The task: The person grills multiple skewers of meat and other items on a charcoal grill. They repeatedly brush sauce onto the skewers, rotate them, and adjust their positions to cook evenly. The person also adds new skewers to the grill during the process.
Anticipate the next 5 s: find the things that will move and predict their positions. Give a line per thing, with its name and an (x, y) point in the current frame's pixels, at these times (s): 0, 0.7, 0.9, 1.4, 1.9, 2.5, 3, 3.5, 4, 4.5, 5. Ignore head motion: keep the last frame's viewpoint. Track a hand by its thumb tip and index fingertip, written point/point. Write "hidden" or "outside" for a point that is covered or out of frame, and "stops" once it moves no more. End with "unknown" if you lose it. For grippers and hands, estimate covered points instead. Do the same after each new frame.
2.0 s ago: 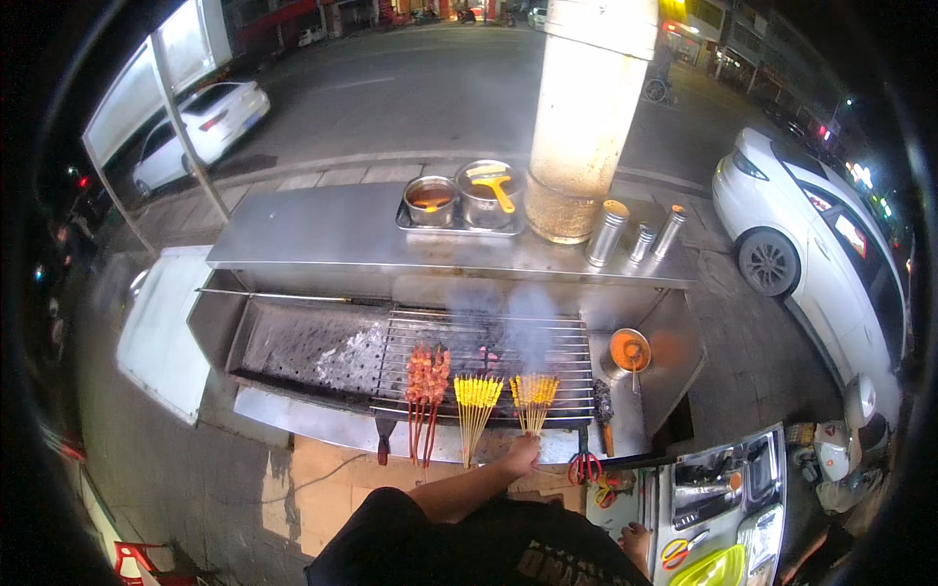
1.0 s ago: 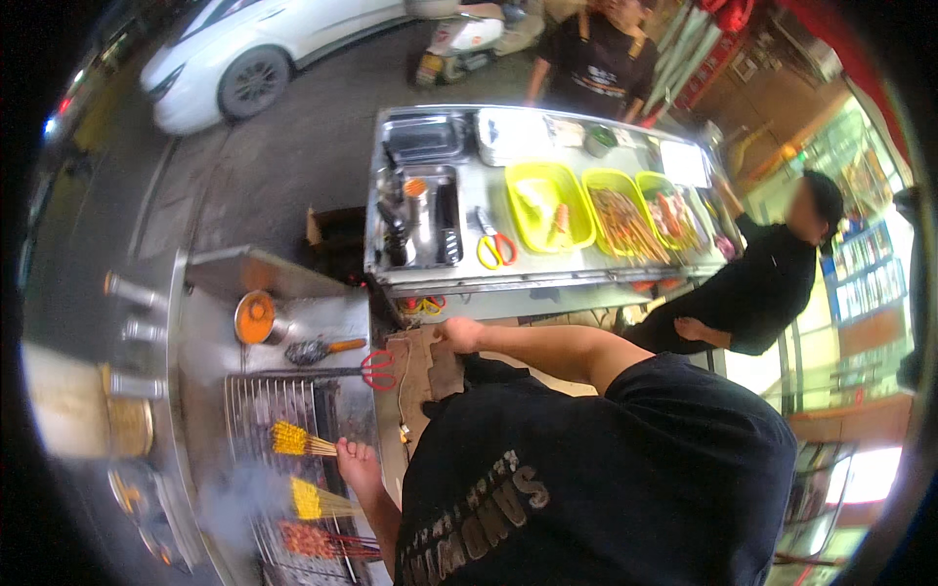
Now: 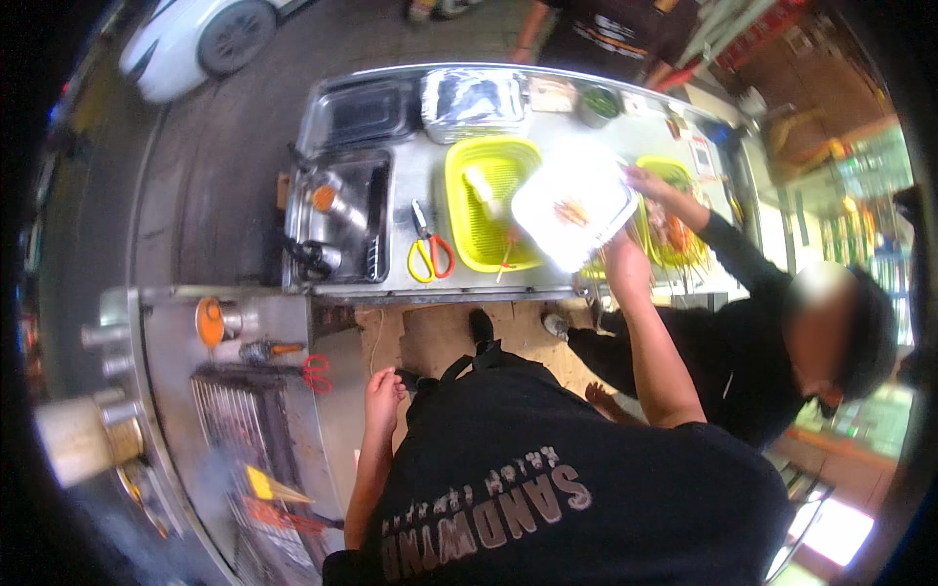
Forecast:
bunch of bright yellow corn skewers: (265, 485) (265, 485) (265, 485) (264, 485) (257, 517) (281, 554) (259, 514) (263, 482) (257, 474) (265, 477) (263, 483)
wire grill brush with wooden handle: (267, 352) (267, 352) (267, 352) (273, 341) (247, 381) (217, 414) (216, 368) (263, 340) stops
left hand: (392, 372)/(396, 367) (341, 453)/(342, 450) (322, 491)/(319, 495) (307, 492)/(309, 477) (306, 519)/(300, 508) (326, 553)/(321, 544) (310, 512)/(313, 510) (309, 477)/(320, 477) (305, 478)/(315, 479) (310, 471)/(316, 464) (302, 473)/(305, 462)
right hand: (614, 247)/(616, 246) (414, 252)/(406, 239) (357, 369)/(349, 354) (294, 340)/(288, 317) (284, 378)/(283, 367) (248, 404)/(238, 397) (241, 356)/(233, 349) (289, 332)/(284, 322) (308, 333)/(296, 314) (319, 453)/(325, 443) (309, 474)/(313, 459)

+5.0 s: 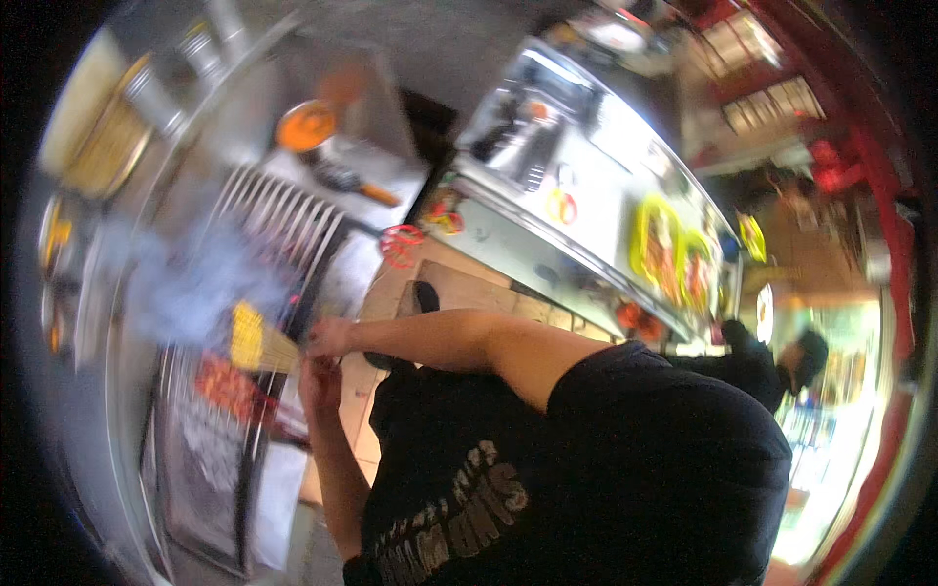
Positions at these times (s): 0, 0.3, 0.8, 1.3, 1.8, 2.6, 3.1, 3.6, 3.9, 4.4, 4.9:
pink spiral-cut sausage skewer: hidden (662, 244) (662, 244) (662, 244) (662, 244) (662, 244) (654, 250) (629, 169) (419, 222) (296, 274) (270, 293)
skewer of three white buns: hidden (656, 224) (656, 224) (656, 224) (656, 224) (656, 224) (648, 225) (648, 140) (362, 211) (211, 327) (252, 311)
left hand: (310, 350)/(319, 337) (336, 384)/(349, 397) (377, 344)/(379, 340) (412, 322)/(415, 319) (386, 301)/(388, 300) (359, 347)/(350, 347) (392, 314)/(389, 309) (441, 325)/(439, 325) (467, 252)/(455, 247) (310, 314)/(317, 316) (343, 334)/(353, 341)
right hand: (313, 356)/(319, 343) (500, 263)/(502, 256) (633, 257)/(628, 251) (594, 242)/(588, 243) (599, 254)/(611, 238) (655, 273)/(657, 275) (652, 274)/(648, 277) (640, 213)/(633, 211) (476, 227)/(475, 228) (342, 290)/(347, 290) (345, 312)/(346, 311)

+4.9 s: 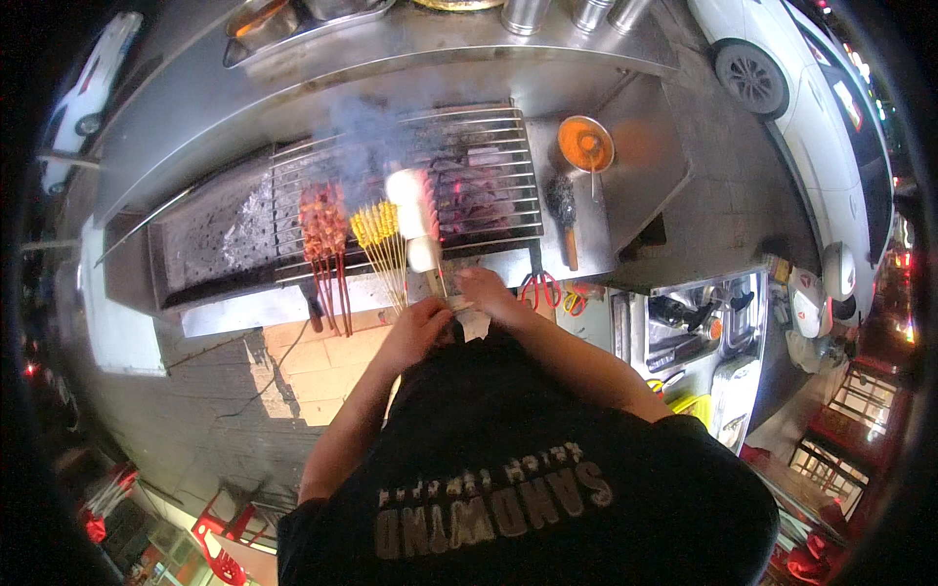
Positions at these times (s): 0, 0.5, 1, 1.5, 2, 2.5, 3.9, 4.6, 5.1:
skewer of three white buns: (413, 220) (484, 189) (482, 190) (482, 190) (482, 189) (481, 184) (495, 192) (483, 196) (494, 203)
wide yellow basting brush: hidden outside outside outside (476, 112) (531, 220) (508, 136) (515, 109) (535, 174)
left hand: (447, 310)/(445, 320) (499, 279)/(491, 283) (422, 333)/(424, 324) (433, 310)/(435, 300) (495, 277)/(492, 283) (496, 269)/(495, 268) (491, 276)/(490, 277) (475, 273)/(476, 278) (479, 277)/(479, 278)
right hand: (458, 288)/(459, 286) (523, 235)/(521, 224) outside outside (491, 125)/(491, 114) (561, 208)/(555, 213) (524, 145)/(521, 138) (518, 110)/(519, 111) (555, 155)/(551, 160)

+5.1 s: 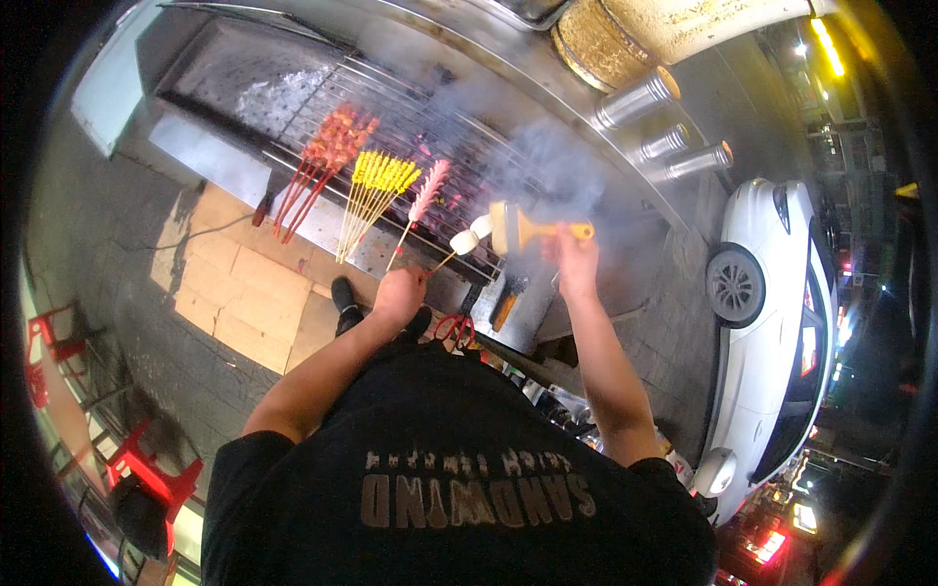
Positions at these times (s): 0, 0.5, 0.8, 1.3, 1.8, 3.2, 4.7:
pink spiral-cut sausage skewer: (428, 190) (428, 190) (428, 190) (428, 190) (428, 190) (428, 190) (446, 197)
wide yellow basting brush: (526, 230) (564, 189) (503, 230) (555, 197) (530, 196) (543, 241) (427, 244)
right hand: (555, 225)/(548, 227) (575, 186)/(573, 193) (503, 237)/(505, 225) (569, 189)/(567, 198) (552, 208)/(548, 199) (551, 267)/(555, 252) (428, 271)/(431, 259)

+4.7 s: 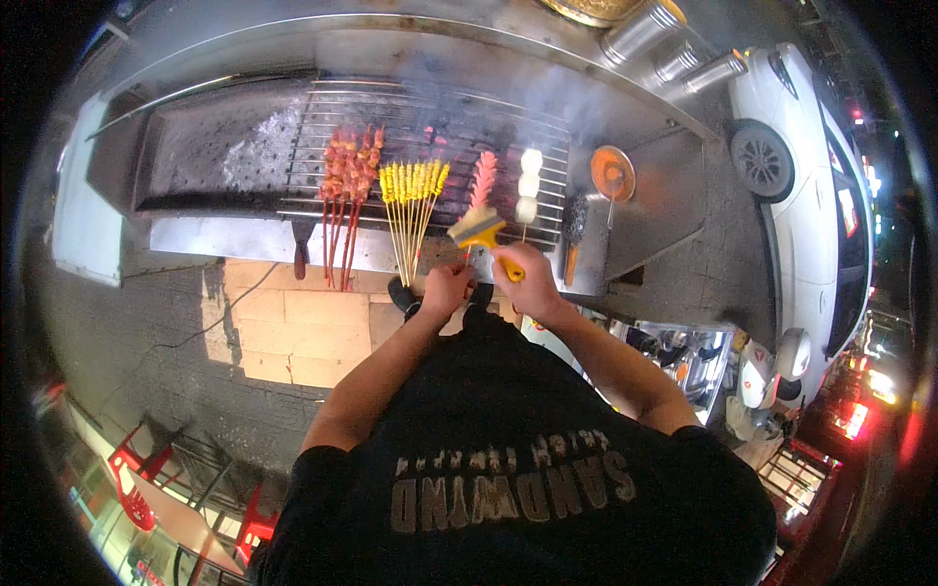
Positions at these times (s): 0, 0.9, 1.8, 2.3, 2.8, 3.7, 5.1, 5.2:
wide yellow basting brush: (485, 237) (516, 157) (421, 189) outside outside (408, 215) (393, 136) (392, 156)
left hand: (472, 268)/(474, 280) (460, 258)/(459, 263) (399, 251)/(371, 230) (419, 251)/(428, 239) (418, 264)/(424, 267) stops
right hand: (496, 263)/(495, 250) (526, 187)/(527, 173) (422, 221)/(422, 206) (541, 12)/outside outside (408, 265)/(410, 246) (409, 119)/(412, 126) (404, 140)/(406, 144)

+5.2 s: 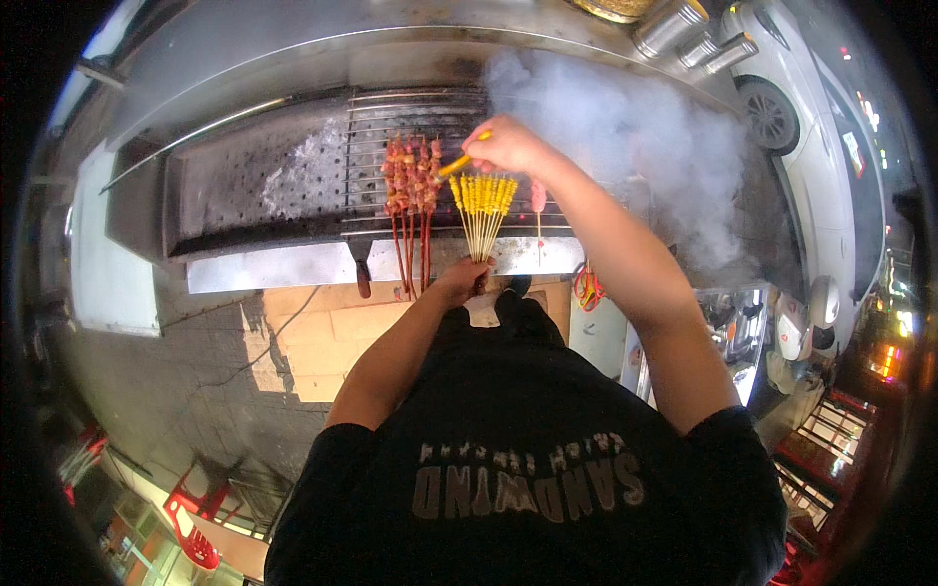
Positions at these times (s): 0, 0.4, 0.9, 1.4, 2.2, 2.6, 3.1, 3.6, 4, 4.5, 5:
bunch of bright yellow corn skewers: (482, 199) (481, 195) (472, 194) (476, 193) (450, 186) (495, 197) (495, 194) (488, 193) stops
wide yellow basting brush: (456, 166) (483, 208) (500, 203) (493, 235) (582, 263) (535, 250) (482, 216) (502, 235) (528, 223) (554, 156) (558, 153)
left hand: (490, 262)/(494, 265) (487, 263)/(492, 265) (480, 262)/(483, 262) (476, 260)/(481, 261) (433, 242)/(422, 239) (487, 247)/(501, 253) (491, 258)/(501, 264) (493, 257)/(496, 264) (487, 256)/(492, 263) (535, 251)/(538, 254) (531, 254)/(529, 259)
right hand: (467, 149)/(467, 152) (491, 249)/(491, 231) (504, 244)/(507, 224) (500, 274)/(501, 253) (598, 300)/(597, 282) (552, 290)/(553, 268) (487, 262)/(489, 242) (506, 283)/(510, 262) (539, 267)/(542, 247) (563, 185)/(560, 173) (572, 181)/(567, 169)

